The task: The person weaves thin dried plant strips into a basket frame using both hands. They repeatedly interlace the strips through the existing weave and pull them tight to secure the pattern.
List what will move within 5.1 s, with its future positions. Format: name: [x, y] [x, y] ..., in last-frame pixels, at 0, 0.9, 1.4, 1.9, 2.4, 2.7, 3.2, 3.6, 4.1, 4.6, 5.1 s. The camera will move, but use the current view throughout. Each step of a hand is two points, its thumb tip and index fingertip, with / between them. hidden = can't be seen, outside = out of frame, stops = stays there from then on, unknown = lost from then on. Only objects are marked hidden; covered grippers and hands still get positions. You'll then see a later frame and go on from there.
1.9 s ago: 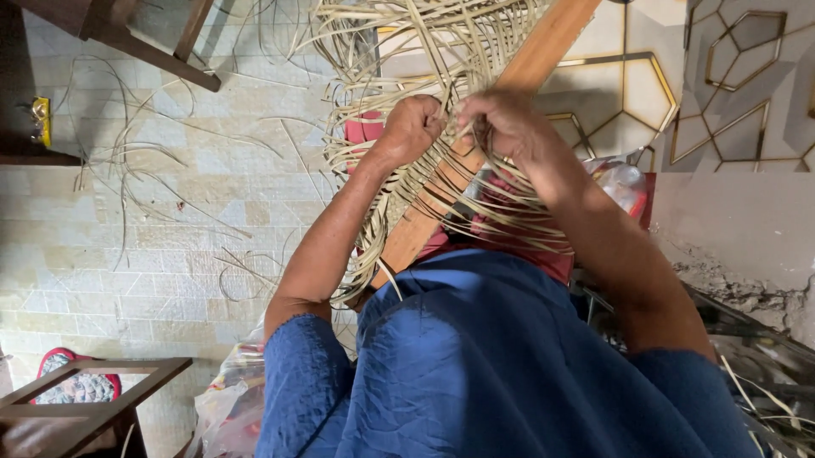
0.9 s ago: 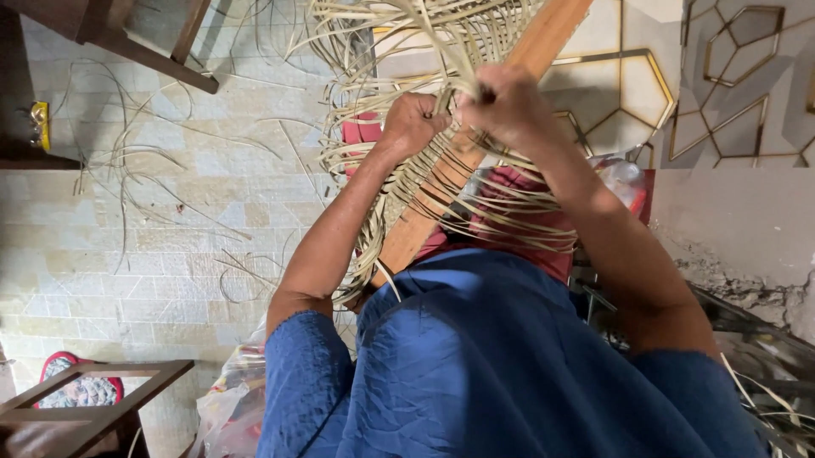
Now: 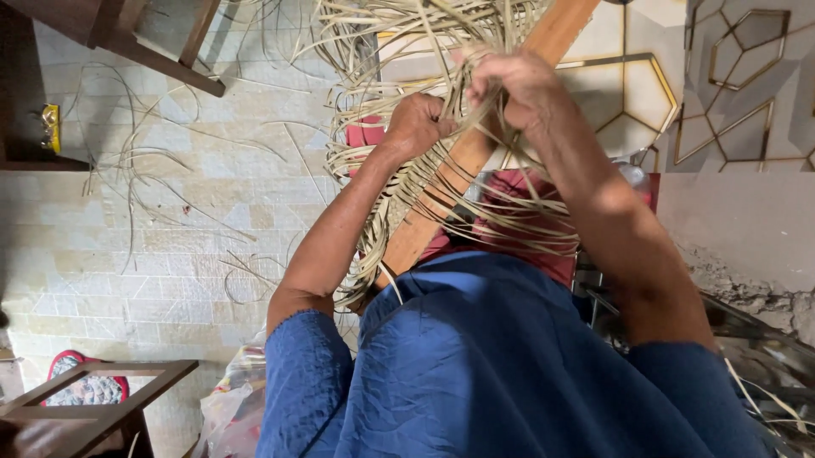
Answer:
left hand: [457, 126]/[435, 132] [463, 118]/[447, 127] [461, 119]/[458, 122] [463, 124]/[450, 124] [464, 119]/[457, 120] [463, 118]/[460, 117] [472, 115]/[461, 119] [472, 116]/[465, 113] [445, 47]/[449, 41] outside [459, 128]/[440, 138]
right hand: [469, 79]/[467, 76] [486, 125]/[492, 117] [469, 124]/[478, 121] [481, 82]/[462, 62] [473, 99]/[469, 98] [472, 102]/[470, 104] [554, 83]/[564, 112] [532, 150]/[538, 128] [492, 182]/[499, 191] [542, 163]/[550, 164] [475, 137]/[492, 127]

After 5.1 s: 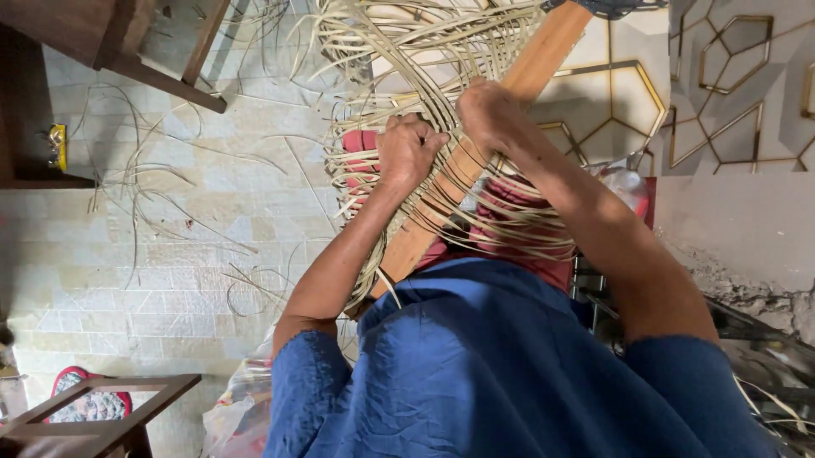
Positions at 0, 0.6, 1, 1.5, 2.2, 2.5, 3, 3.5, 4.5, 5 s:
woven panel of dried plant strips: [439, 135] [439, 136] [437, 137] [436, 139] [437, 140] [435, 141] [437, 142] [445, 140] [444, 149] [428, 154]
long wooden slat: [470, 153] [470, 153] [470, 153] [469, 157] [470, 157] [470, 158] [471, 158] [484, 157] [472, 167] [464, 169]
left hand: [451, 136]/[433, 146] [470, 121]/[471, 118] [357, 76]/[360, 73] [361, 84]/[371, 85] [439, 130]/[446, 144] [350, 151]/[363, 155] [360, 130]/[361, 136] [459, 160]/[421, 155] [435, 159]/[432, 164] [415, 160]/[419, 156]
right hand: [468, 145]/[484, 135] [490, 102]/[488, 103] [463, 131]/[483, 147] [509, 96]/[503, 92] [506, 89]/[510, 84] [516, 86]/[512, 88] [492, 78]/[531, 80] [519, 86]/[557, 71] [504, 103]/[545, 82] [477, 102]/[527, 77]

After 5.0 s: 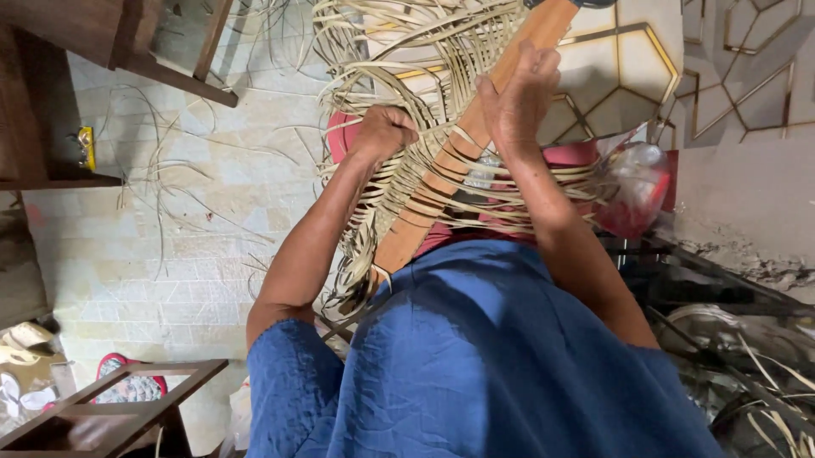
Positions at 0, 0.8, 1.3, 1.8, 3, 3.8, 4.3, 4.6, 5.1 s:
left hand: [415, 138]/[418, 134] [413, 135]/[420, 133] [423, 137]/[422, 137] [421, 138]/[420, 139] [428, 134]/[420, 142] [430, 134]/[414, 138] [429, 127]/[421, 139] [440, 127]/[428, 138] [439, 127]/[426, 134]
right hand: [475, 74]/[524, 43] [430, 138]/[440, 136] [420, 142]/[433, 153] [432, 118]/[426, 113] [430, 151]/[445, 146] [432, 83]/[432, 85] [440, 138]/[446, 138] [428, 125]/[450, 123] [448, 140]/[455, 147]

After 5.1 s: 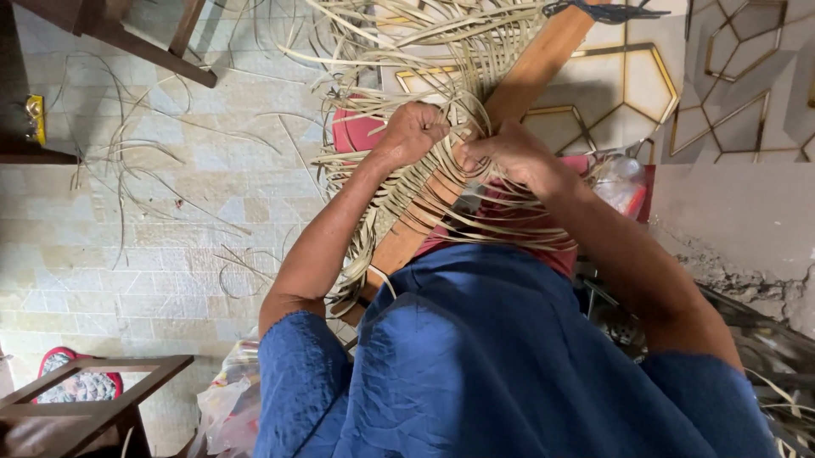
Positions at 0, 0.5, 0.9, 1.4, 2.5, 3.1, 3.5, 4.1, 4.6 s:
left hand: [447, 131]/[433, 138] [449, 135]/[429, 136] [452, 127]/[448, 137] [457, 131]/[449, 131] [464, 134]/[451, 140] [462, 124]/[459, 127] [465, 128]/[458, 131] [471, 131]/[466, 131] [461, 84]/[469, 99]
right hand: [459, 147]/[464, 153] [462, 96]/[464, 93] [452, 133]/[474, 142] [493, 159]/[516, 164] [478, 100]/[480, 95] [466, 111]/[480, 124] [479, 135]/[492, 131] [600, 132]/[734, 40] [508, 191]/[499, 195]

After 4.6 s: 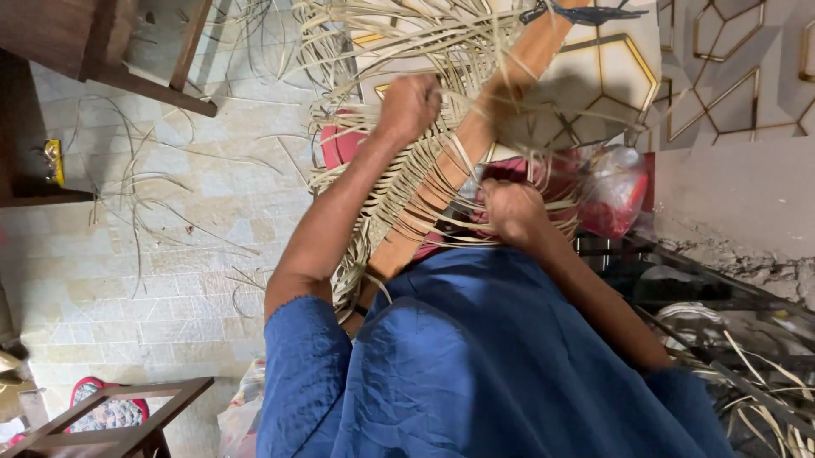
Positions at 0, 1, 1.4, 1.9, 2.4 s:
left hand: [434, 91]/[443, 106] [443, 135]/[413, 154] [436, 142]/[409, 149] [446, 116]/[447, 99] [443, 89]/[432, 85]
right hand: [492, 191]/[485, 196] [450, 108]/[460, 137] [451, 110]/[460, 125] [451, 112]/[451, 124] [451, 121]/[441, 129]

